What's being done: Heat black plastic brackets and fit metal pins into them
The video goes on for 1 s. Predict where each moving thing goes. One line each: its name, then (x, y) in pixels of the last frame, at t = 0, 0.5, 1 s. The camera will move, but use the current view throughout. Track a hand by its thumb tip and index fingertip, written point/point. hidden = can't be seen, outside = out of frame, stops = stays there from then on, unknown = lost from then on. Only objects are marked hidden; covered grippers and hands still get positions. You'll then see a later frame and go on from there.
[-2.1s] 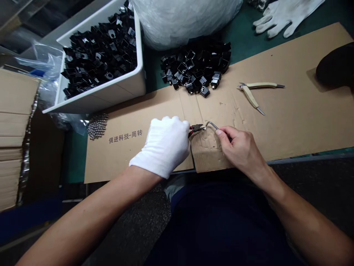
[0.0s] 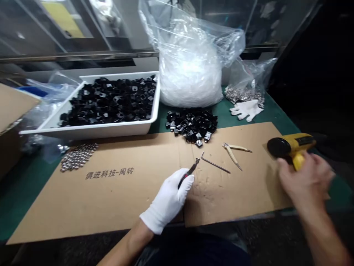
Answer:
red and black handled pliers: (189, 172) (183, 173) (183, 167)
yellow and black heat gun: (292, 146) (283, 162) (272, 182)
small metal pin: (197, 160) (190, 158) (190, 154)
left hand: (191, 175)/(190, 184) (187, 174)/(183, 188) (186, 170)/(187, 181)

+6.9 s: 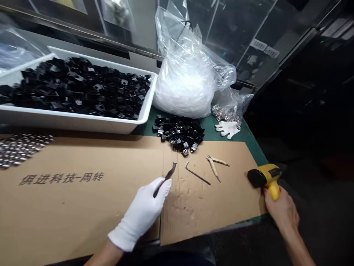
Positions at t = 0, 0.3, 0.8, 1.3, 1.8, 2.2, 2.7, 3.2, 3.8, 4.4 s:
red and black handled pliers: (166, 178) (163, 226) (150, 256) (151, 247) (153, 244) (153, 245) (154, 245) (153, 243) (152, 243) (152, 247)
cream handled cutters: (215, 164) (215, 164) (215, 169) (147, 230) (139, 230) (138, 230) (136, 229) (147, 225) (144, 224) (148, 226)
small metal pin: (175, 164) (167, 202) (152, 225) stops
left hand: (169, 182)/(164, 197) (161, 226)/(171, 247) (144, 246)/outside (148, 243)/outside (149, 244)/outside (148, 244)/outside (150, 244)/outside (149, 245)/outside (149, 246)/outside (150, 242)/outside
right hand: (265, 185)/(276, 186) (239, 188)/(248, 175) (213, 173)/(219, 162) (164, 235)/(165, 226) (157, 234)/(160, 238) (155, 232)/(161, 238) (154, 234)/(159, 236) (158, 228)/(172, 239) (155, 230)/(164, 245) (156, 229)/(172, 242)

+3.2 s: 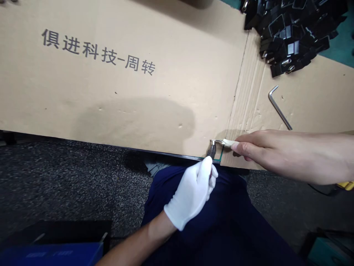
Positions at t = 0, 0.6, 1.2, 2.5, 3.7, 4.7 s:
cream handled cutters: (231, 145) (228, 143) (234, 147) (237, 149) (239, 145) (234, 152)
left hand: (210, 157)/(216, 177) (210, 157)/(216, 178) (211, 155)/(216, 177) (212, 160)/(216, 175) (215, 162)/(215, 175) (210, 156)/(217, 176)
right hand: (232, 149)/(239, 162) (228, 151)/(231, 164) (227, 149)/(239, 164) (232, 153)/(231, 163) (233, 150)/(238, 162) (231, 154)/(238, 163)

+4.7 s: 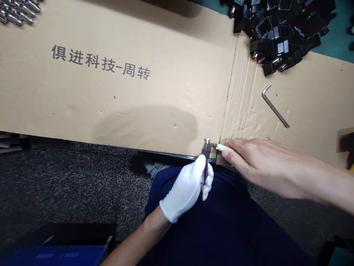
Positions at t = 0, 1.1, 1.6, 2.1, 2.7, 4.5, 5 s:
red and black handled pliers: (206, 157) (207, 159) (205, 159) (204, 158) (208, 156) hidden outside
cream handled cutters: (225, 149) (223, 147) (223, 146) (225, 143) (233, 142) hidden hidden
small metal pin: (207, 140) (207, 140) (207, 140) (209, 141) (212, 143) hidden outside
left hand: (206, 155)/(213, 175) (202, 153)/(213, 176) (198, 153)/(213, 178) (203, 153)/(210, 176) (205, 155)/(210, 175) unknown
right hand: (225, 152)/(233, 161) (225, 157)/(232, 154) (226, 155)/(232, 153) (224, 151)/(233, 152) (228, 145)/(233, 150) unknown

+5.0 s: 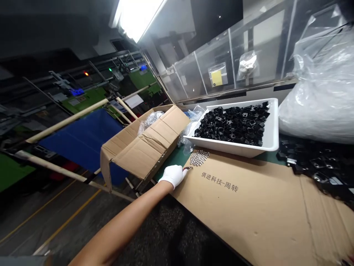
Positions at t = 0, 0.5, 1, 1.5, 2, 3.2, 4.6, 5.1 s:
red and black handled pliers: (185, 169) (192, 168) (305, 181) hidden hidden outside (318, 216) (308, 203)
black plastic bracket: hidden hidden hidden hidden hidden outside (342, 203) (328, 188)
left hand: (188, 170)/(181, 174) (198, 172)/(191, 173) (302, 186)/(290, 176) (317, 162)/(306, 159) (315, 162)/(303, 162) outside (336, 224)/(324, 234) (316, 206)/(313, 214)

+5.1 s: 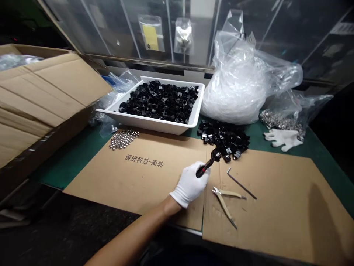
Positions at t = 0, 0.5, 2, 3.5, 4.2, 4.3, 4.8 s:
red and black handled pliers: (205, 168) (203, 165) (205, 167) (203, 168) (196, 167) stops
yellow and black heat gun: (314, 208) (287, 205) (278, 202) (277, 203) stops
black plastic bracket: (216, 155) (213, 155) (216, 159) (215, 163) (209, 165) stops
left hand: (208, 169)/(207, 174) (204, 166)/(204, 165) (204, 169)/(205, 166) (209, 173)/(206, 178) (202, 176)/(198, 181) stops

